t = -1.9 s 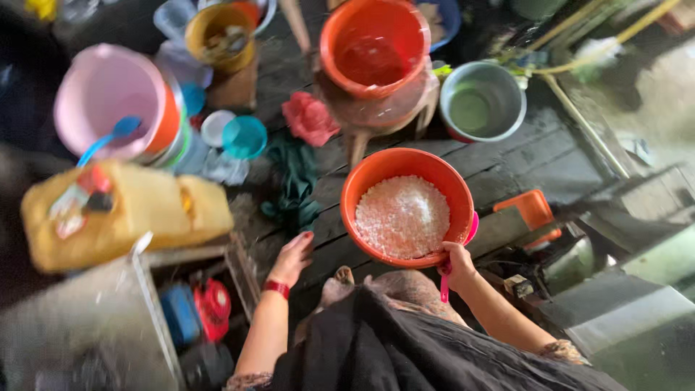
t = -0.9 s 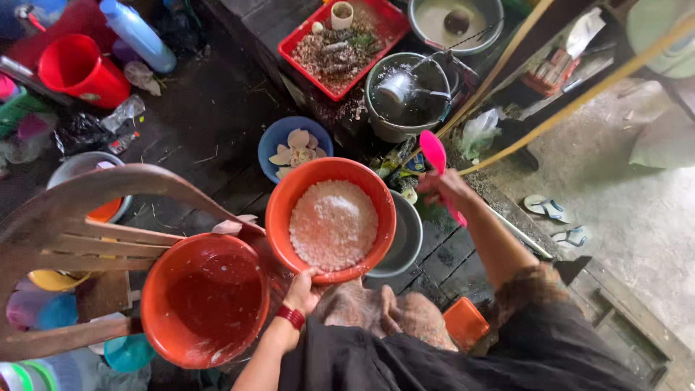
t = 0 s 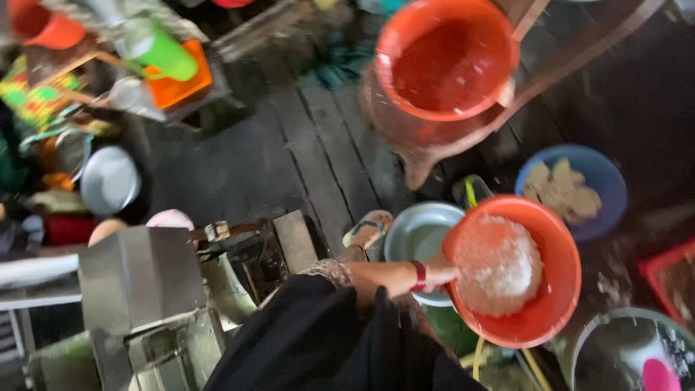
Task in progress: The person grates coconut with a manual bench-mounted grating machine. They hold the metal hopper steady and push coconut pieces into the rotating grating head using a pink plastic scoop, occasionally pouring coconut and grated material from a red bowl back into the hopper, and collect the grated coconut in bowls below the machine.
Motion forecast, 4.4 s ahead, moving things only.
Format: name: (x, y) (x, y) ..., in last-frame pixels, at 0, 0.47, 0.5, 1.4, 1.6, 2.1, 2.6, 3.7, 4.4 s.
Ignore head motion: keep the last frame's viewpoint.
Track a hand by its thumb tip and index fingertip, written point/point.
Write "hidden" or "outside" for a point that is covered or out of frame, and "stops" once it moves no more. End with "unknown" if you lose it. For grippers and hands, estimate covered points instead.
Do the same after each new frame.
orange-red plastic basin: (510, 270) (504, 261) (504, 265) (519, 291) (523, 288) (548, 291) (531, 292) (509, 325) (512, 311)
pink plastic scoop: (658, 378) (644, 390) outside outside outside outside outside outside outside
metal water dipper: (643, 353) (643, 353) (643, 353) outside outside outside outside outside outside
left hand: (461, 274)/(465, 257) (471, 260)/(479, 235) (469, 264)/(477, 239) (469, 298)/(475, 280) (473, 294)/(477, 278) (494, 300)/(499, 276) (482, 299)/(485, 286) (457, 322)/(459, 319) (459, 319)/(462, 311)

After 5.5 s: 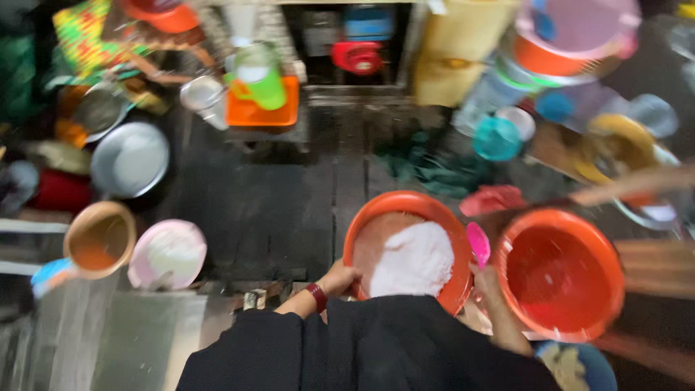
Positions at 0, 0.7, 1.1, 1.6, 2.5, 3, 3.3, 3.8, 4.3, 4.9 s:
orange-red plastic basin: (408, 253) (300, 114) outside outside outside outside outside outside outside outside
pink plastic scoop: (480, 256) (352, 71) outside outside outside outside outside hidden hidden hidden
left hand: (362, 273)/(363, 268) (265, 137)/(252, 130) outside outside outside outside outside stops
right hand: (464, 251)/(463, 263) (352, 87)/(351, 91) outside outside outside outside outside outside outside outside

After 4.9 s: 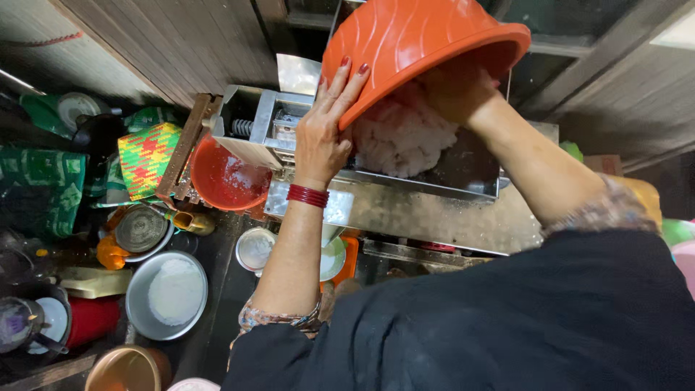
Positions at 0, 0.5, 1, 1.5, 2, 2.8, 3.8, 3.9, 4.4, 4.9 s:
orange-red plastic basin: (421, 52) (415, 55) (411, 55) (422, 41) (439, 5) (402, 27) (423, 10) (423, 11) (406, 18) (411, 20)
pink plastic scoop: hidden hidden hidden hidden (413, 55) outside (421, 31) (407, 75) outside (422, 28)
left hand: (343, 125)/(362, 69) (343, 125)/(367, 75) (341, 121)/(364, 75) (358, 100)/(386, 72) (337, 73)/(353, 25) (305, 72)/(317, 2) (323, 73)/(344, 18) (318, 67)/(332, 16) (295, 83)/(276, 28) (312, 84)/(322, 42)
right hand: (414, 89)/(405, 71) (406, 99)/(400, 70) (400, 86)/(395, 60) (425, 80)/(415, 53) (433, 84)/(426, 76) (490, 75)/(480, 47) (449, 80)/(447, 75) (440, 109)/(430, 96) (428, 11)/outside (444, 55)/(428, 7)

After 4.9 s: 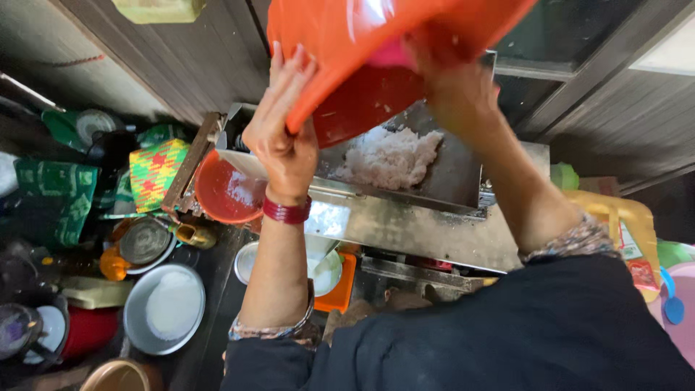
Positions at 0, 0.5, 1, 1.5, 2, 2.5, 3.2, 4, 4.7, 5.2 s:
orange-red plastic basin: (386, 46) (254, 58) (212, 81) (235, 75) (234, 63) (263, 78) (158, 188) (175, 244) (181, 255) (181, 251)
pink plastic scoop: (404, 54) (446, 135) (412, 149) (408, 142) (466, 125) (444, 113) (415, 155) (410, 140) (372, 131) (416, 124)
left hand: (301, 99)/(308, 63) (236, 126)/(193, 99) (260, 137)/(239, 130) (263, 124)/(230, 117) (266, 126)/(233, 112) (274, 124)/(232, 117) (224, 256)/(218, 250) (217, 304)/(207, 296) (219, 311)/(208, 301) (217, 312)/(206, 301)
right hand: (425, 78)/(408, 36) (471, 151)/(452, 138) (406, 165)/(414, 163) (418, 154)/(420, 153) (475, 120)/(480, 119) (451, 116)/(457, 115) (421, 162)/(430, 162) (413, 140)/(419, 139) (391, 134)/(389, 135) (419, 130)/(421, 130)

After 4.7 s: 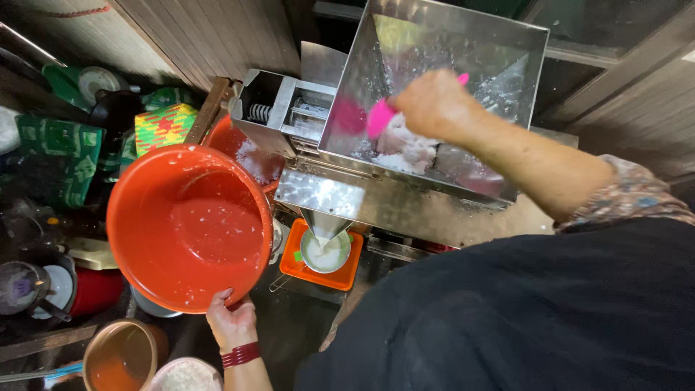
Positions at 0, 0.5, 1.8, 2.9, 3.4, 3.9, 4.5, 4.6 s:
orange-red plastic basin: (190, 228) (190, 224) (542, 277) outside hidden hidden hidden hidden
pink plastic scoop: (397, 109) (446, 103) outside outside (676, 308) (439, 156) (428, 116) (410, 129)
left hand: (228, 286)/(216, 275) (226, 286)/(213, 275) (394, 306)/(396, 280) unknown
right hand: (419, 113)/(415, 113) (449, 110)/(450, 110) outside outside (636, 333)/(635, 319) (455, 176)/(461, 173) (444, 123)/(437, 125) (435, 126)/(410, 124)

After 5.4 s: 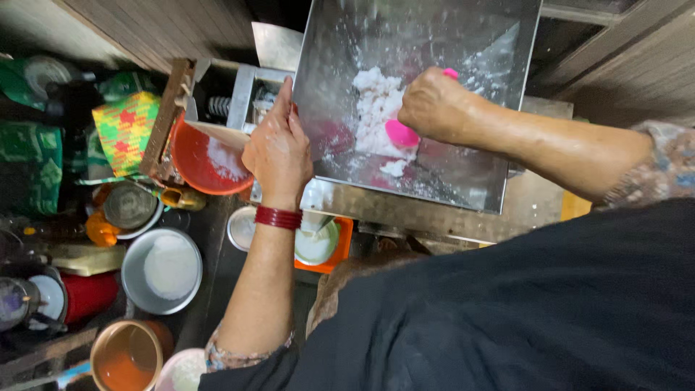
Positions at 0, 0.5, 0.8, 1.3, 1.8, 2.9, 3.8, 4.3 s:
pink plastic scoop: (413, 122) (430, 110) (424, 158) (398, 102) (409, 107) (406, 116) (407, 112) (390, 120)
right hand: (412, 113)/(421, 115) (448, 127)/(459, 130) (444, 169)/(457, 173) (403, 111)/(408, 111) (425, 118)/(435, 118) (418, 121)/(425, 119) (418, 128)/(422, 125) (397, 133)/(403, 130)

